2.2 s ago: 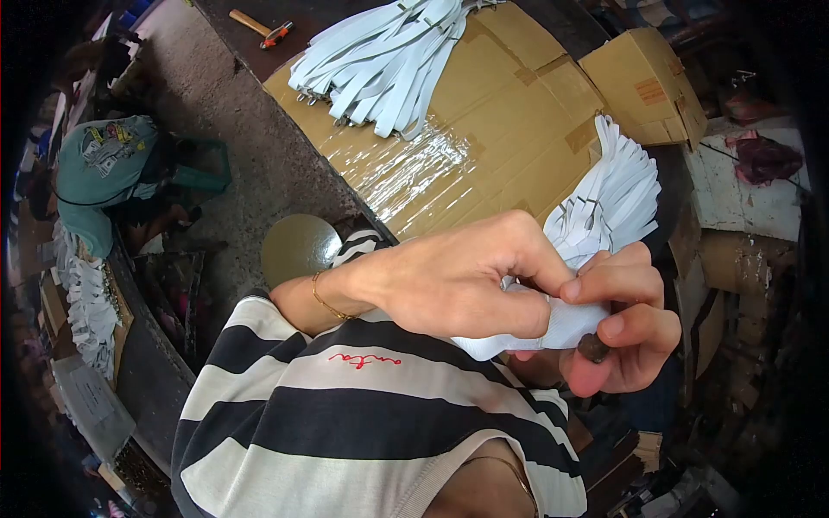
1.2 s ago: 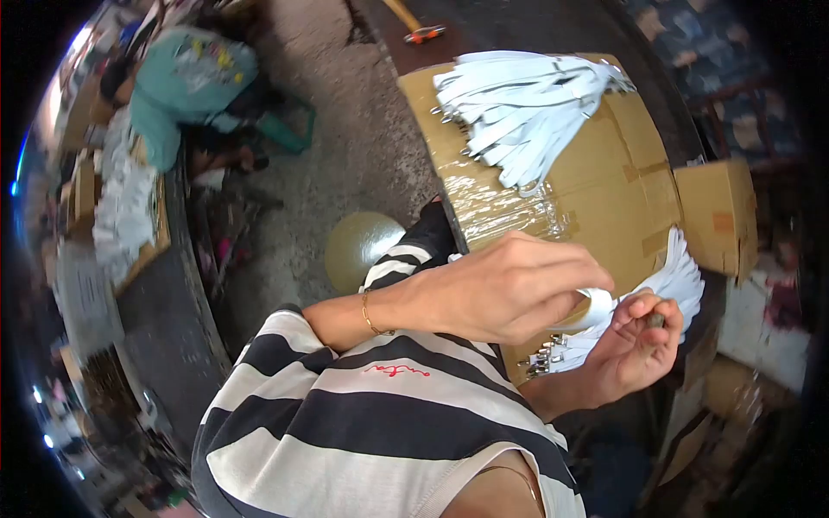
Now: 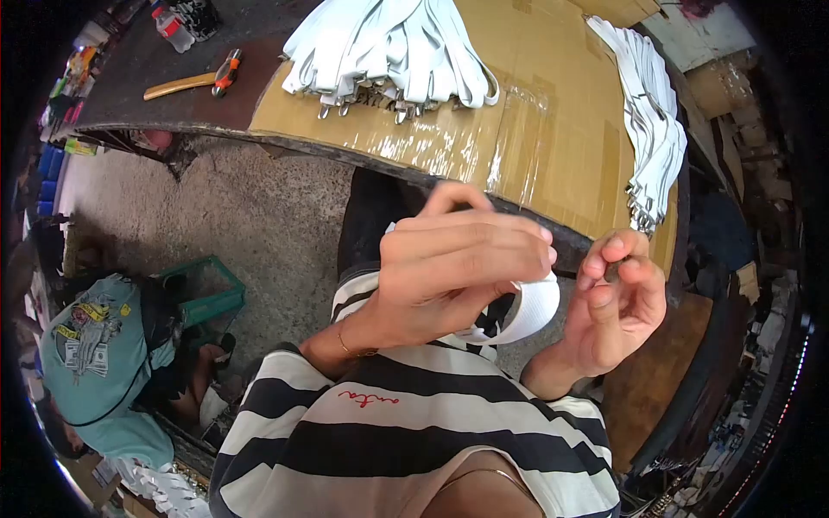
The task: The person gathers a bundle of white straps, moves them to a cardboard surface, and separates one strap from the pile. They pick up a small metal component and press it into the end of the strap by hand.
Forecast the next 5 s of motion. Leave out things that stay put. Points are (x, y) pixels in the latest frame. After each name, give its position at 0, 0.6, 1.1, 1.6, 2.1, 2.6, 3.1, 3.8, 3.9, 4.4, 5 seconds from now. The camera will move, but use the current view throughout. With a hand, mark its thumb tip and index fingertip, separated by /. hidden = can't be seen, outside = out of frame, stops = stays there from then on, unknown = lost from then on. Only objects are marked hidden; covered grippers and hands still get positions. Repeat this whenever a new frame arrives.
white suspender strap with metal clips: (535, 300) (449, 279) (474, 267) (490, 248) (488, 237) (523, 247) (517, 255) (513, 282) (513, 288) (508, 288) (500, 303)
small dark gray lump: (614, 271) (497, 315) (535, 298) (545, 277) (545, 243) (562, 251) (537, 317) (535, 313) (532, 320) (527, 326) (542, 309)
left hand: (495, 267)/(533, 272) (436, 247)/(439, 238) (466, 247)/(477, 241) (484, 247)/(501, 230) (493, 210)/(508, 214) (506, 254)/(489, 230) (509, 237)/(507, 232) (507, 260)/(516, 248) (512, 266)/(516, 250) (510, 267)/(495, 261) (498, 284)/(498, 280)
right hand: (603, 294)/(623, 264) (483, 318)/(488, 303) (527, 313)/(520, 288) (546, 293)/(534, 264) (547, 258)/(534, 230) (560, 262)/(553, 242) (516, 336)/(526, 307) (513, 325)/(524, 299) (509, 332)/(522, 308) (507, 337)/(516, 316) (521, 326)/(531, 296)

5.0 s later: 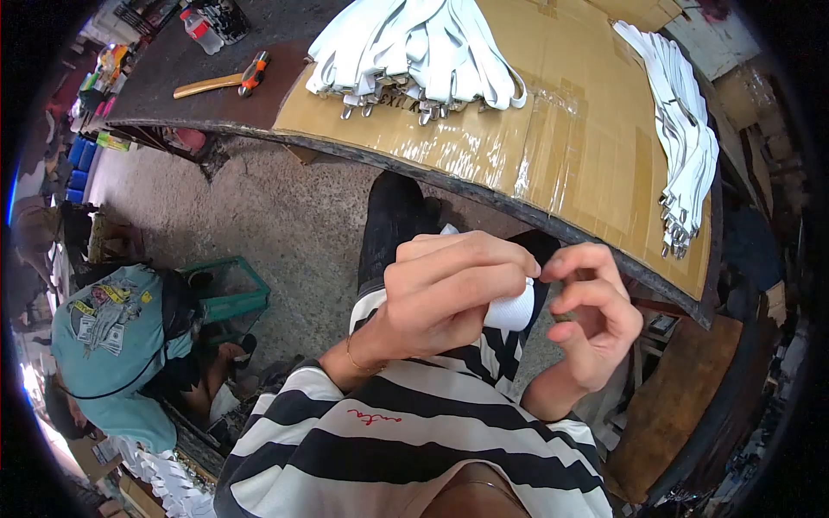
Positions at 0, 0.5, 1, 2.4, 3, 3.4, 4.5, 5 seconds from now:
white suspender strap with metal clips: (513, 307) (511, 305) (509, 338) (523, 309) (525, 286) (533, 284) (534, 263) (543, 263)
small dark gray lump: (563, 317) (541, 333) hidden (575, 291) (551, 301) (551, 286) (549, 284) (587, 247)
left hand: (512, 286)/(511, 280) (501, 288)/(482, 273) (503, 317)/(503, 315) (506, 325)/(503, 314) (527, 308)/(525, 291) (518, 304)/(526, 283) (516, 291)/(531, 275) (527, 291)/(537, 278)
right hand: (537, 335)/(552, 302) (507, 346)/(532, 311) (507, 366)/(521, 332) (554, 300)/(567, 281) (534, 304)/(557, 286) (541, 285)/(554, 281) (537, 284)/(553, 271) (589, 245)/(575, 229)

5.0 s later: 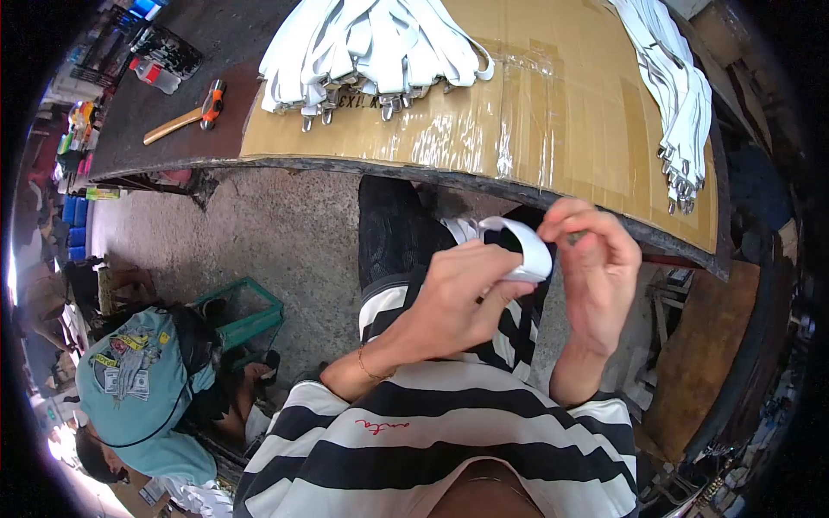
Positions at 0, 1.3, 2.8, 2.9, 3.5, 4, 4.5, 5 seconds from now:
white suspender strap with metal clips: (531, 256) (492, 234) (534, 232) (535, 230) (537, 262) (601, 292) (571, 326) (552, 328)
small dark gray lump: (575, 238) hidden (558, 224) (569, 227) (609, 244) (647, 263) (634, 309) (631, 286)
left hand: (518, 290)/(525, 275) (498, 291)/(513, 274) (528, 249)/(529, 236) (532, 252)/(534, 232) (544, 275)/(546, 262) (554, 279)/(596, 274) (547, 298)/(576, 291) (529, 300)/(557, 292)
right hand: (577, 237)/(559, 217) (516, 279)/(540, 287) (569, 223)/(560, 219) (579, 234)/(569, 226) (552, 225)/(552, 212) (660, 269)/(645, 240) (619, 325)/(639, 275) (640, 308)/(639, 278)

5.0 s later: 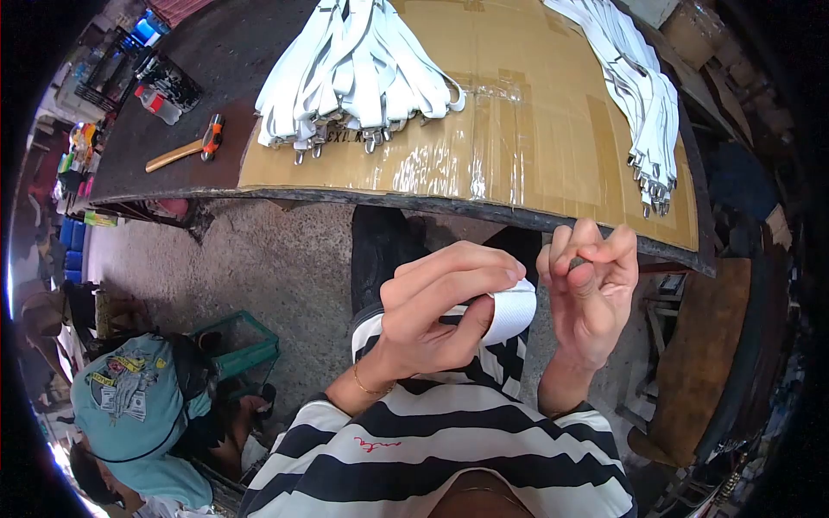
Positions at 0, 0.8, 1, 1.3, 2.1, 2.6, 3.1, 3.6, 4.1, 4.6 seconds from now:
white suspender strap with metal clips: (512, 311) (522, 224) (577, 58) (516, 115) (509, 164) (545, 146) (524, 92) (502, 111) (533, 138) (510, 15)
small dark gray lump: (579, 263) (559, 260) (565, 260) (564, 266) (515, 188) (575, 198) (581, 224) (520, 207) (561, 216) hidden
left hand: (491, 290)/(509, 275) (488, 189)/(505, 173) (547, 16)/outside (523, 41)/(516, 22) (484, 203)/(472, 166) (530, 129)/(523, 120) (514, 72)/(497, 57) (483, 236)/(478, 213) (524, 110)/(514, 100) outside
right hand: (588, 279)/(589, 257) (554, 277)/(563, 246) (564, 277)/(572, 247) (565, 280)/(566, 254) (518, 190)/(511, 180) (580, 200)/(573, 188) (585, 227)/(581, 216) (527, 205)/(515, 198) (568, 218)/(562, 210) (562, 264)/(555, 262)

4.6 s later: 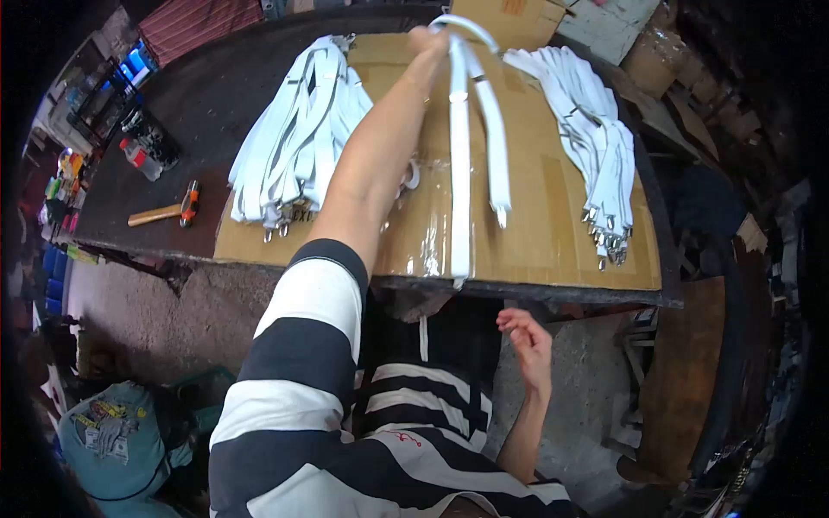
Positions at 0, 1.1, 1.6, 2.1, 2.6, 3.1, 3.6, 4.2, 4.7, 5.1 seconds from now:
white suspender strap with metal clips: (466, 80) (447, 134) stops
small dark gray lump: hidden (444, 323) (425, 330) (456, 319) (457, 328) (446, 338) (461, 331) (462, 327) (462, 338) (468, 324)
left hand: (445, 32)/(440, 37) (430, 334)/(433, 305) (414, 332)/(425, 312) (441, 326)/(451, 302) (442, 342)/(450, 314) (429, 335)/(444, 323) (454, 338)/(446, 325) (446, 340)/(444, 331) (446, 339)/(445, 330) (454, 335)/(450, 331)
right hand: (512, 331)/(506, 329) (452, 333)/(458, 317) (500, 320)/(480, 311) (458, 328)/(459, 310) (454, 335)/(460, 319) (444, 344)/(450, 345) (464, 332)/(468, 322) (458, 343)/(461, 318) (444, 346)/(447, 322) (454, 329)/(455, 317)

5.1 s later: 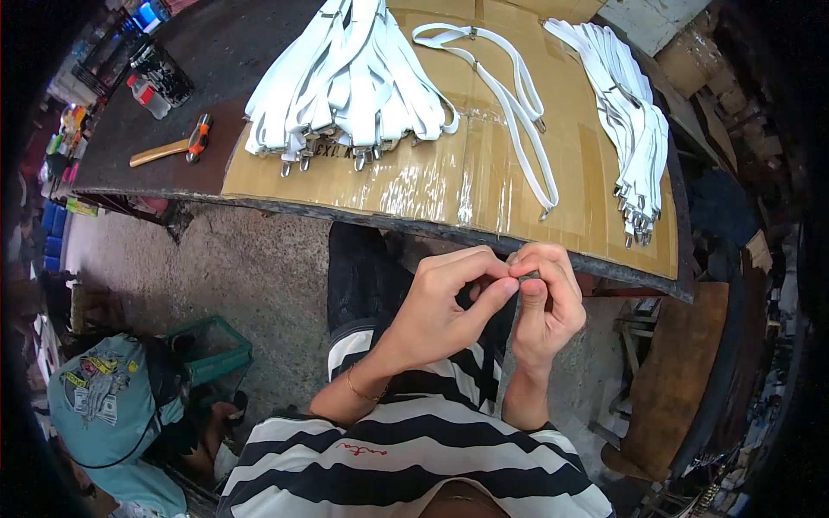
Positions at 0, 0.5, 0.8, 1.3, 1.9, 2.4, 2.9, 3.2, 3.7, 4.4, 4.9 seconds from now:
white suspender strap with metal clips: (492, 83) (492, 83) (492, 83) (475, 73) (481, 53) outside (681, 184) (469, 305) (337, 318) (328, 264) (356, 176)
small dark gray lump: (528, 276) (588, 218) hidden hidden hidden hidden (714, 334) (534, 406) (362, 374) (321, 252) hidden
left hand: (508, 287)/(504, 282) (517, 231)/(509, 228) (477, 86)/(458, 81) (429, 36)/(423, 28) outside outside unknown
right hand: (521, 278)/(514, 267) (598, 213)/(584, 213) (579, 192)/(576, 195) (584, 193)/(581, 197) (583, 195)/(580, 198) (598, 202)/(591, 203) (724, 367)/(675, 315) (522, 449)/(490, 387) (347, 397)/(352, 365) (317, 231)/(331, 275) (328, 338)/(355, 306)

